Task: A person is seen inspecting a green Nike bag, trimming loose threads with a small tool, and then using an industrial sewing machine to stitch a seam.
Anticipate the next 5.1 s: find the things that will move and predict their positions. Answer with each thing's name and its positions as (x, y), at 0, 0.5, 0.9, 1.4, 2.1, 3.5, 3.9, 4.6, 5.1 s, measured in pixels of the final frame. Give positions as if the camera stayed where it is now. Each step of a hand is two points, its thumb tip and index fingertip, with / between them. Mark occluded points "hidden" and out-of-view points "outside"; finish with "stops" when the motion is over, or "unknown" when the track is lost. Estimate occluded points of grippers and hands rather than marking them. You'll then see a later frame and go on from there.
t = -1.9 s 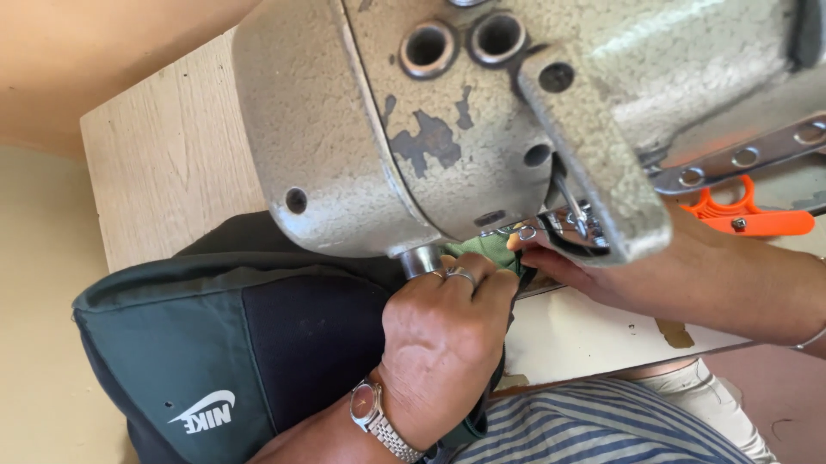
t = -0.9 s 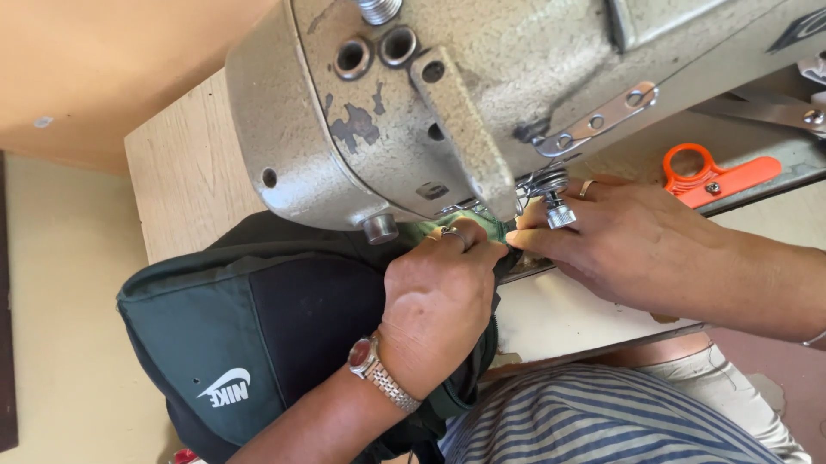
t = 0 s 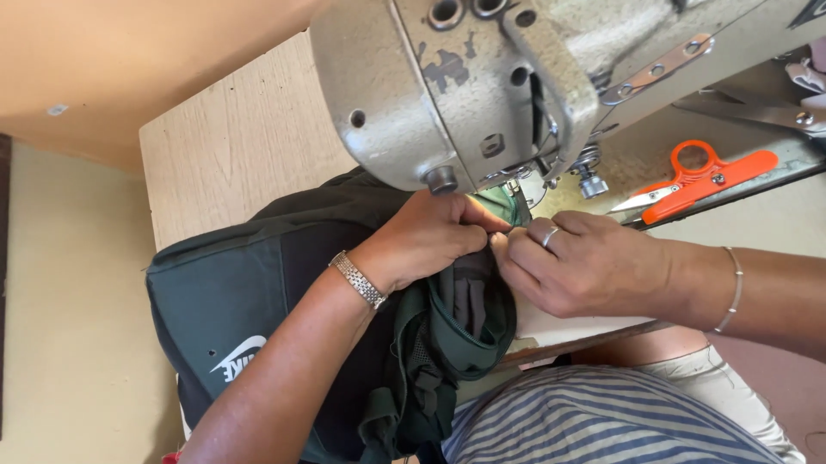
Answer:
left hand: (478, 241)/(515, 242) (513, 258)/(501, 275) (510, 251)/(498, 230) (511, 236)/(507, 236) (507, 231)/(502, 258) (532, 290)/(508, 271) (524, 291)/(507, 276) (527, 282)/(503, 274) (527, 275)/(502, 266)
right hand: (509, 246)/(509, 241) (554, 253)/(527, 252) (555, 270)/(530, 257) (552, 271)/(531, 258) (556, 277)/(529, 258) (578, 198)/(567, 219) (548, 223)/(548, 222) (564, 239)/(539, 235) (564, 251)/(539, 237)

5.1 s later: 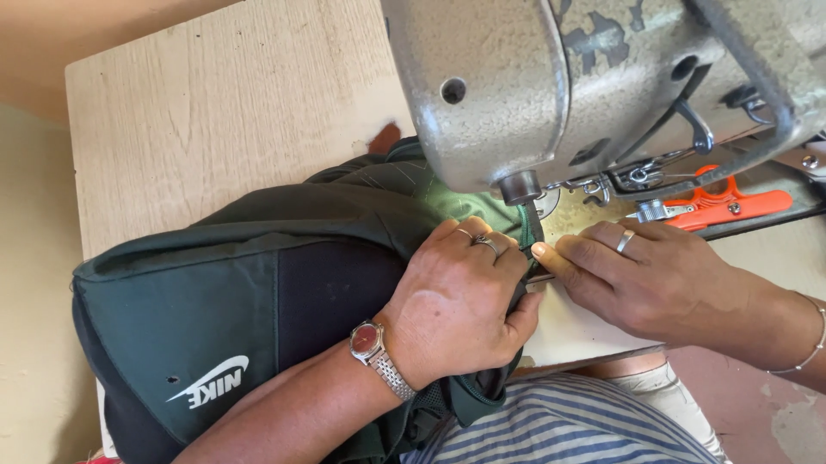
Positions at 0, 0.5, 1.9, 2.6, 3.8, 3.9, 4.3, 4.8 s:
green and navy Nike bag: (310, 296) (309, 299) (317, 306) (318, 297) (335, 308) (333, 311) (348, 304) (348, 303)
left hand: (538, 289)/(509, 276) (536, 287)/(508, 275) (534, 308)/(520, 268) (504, 260)/(510, 264) (523, 248)/(522, 250) (523, 249)/(524, 246) (537, 248)/(534, 246) (545, 243)/(537, 228)
right hand: (572, 266)/(546, 248) (560, 267)/(543, 249) (562, 244)/(540, 258) (558, 258)/(556, 232) (559, 222)/(548, 223) (573, 218)/(554, 229) (552, 232)/(563, 233) (551, 234)/(550, 233)

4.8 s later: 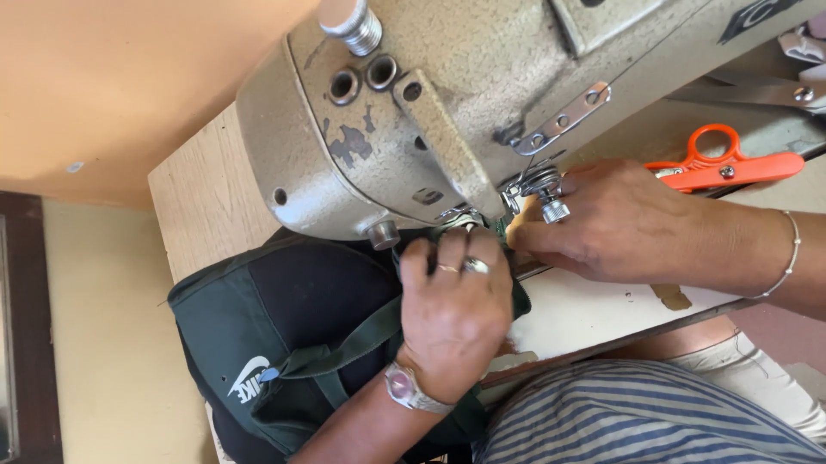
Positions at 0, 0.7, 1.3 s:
left hand: (487, 257)/(489, 241) (479, 264)/(482, 276) (464, 270)/(466, 273)

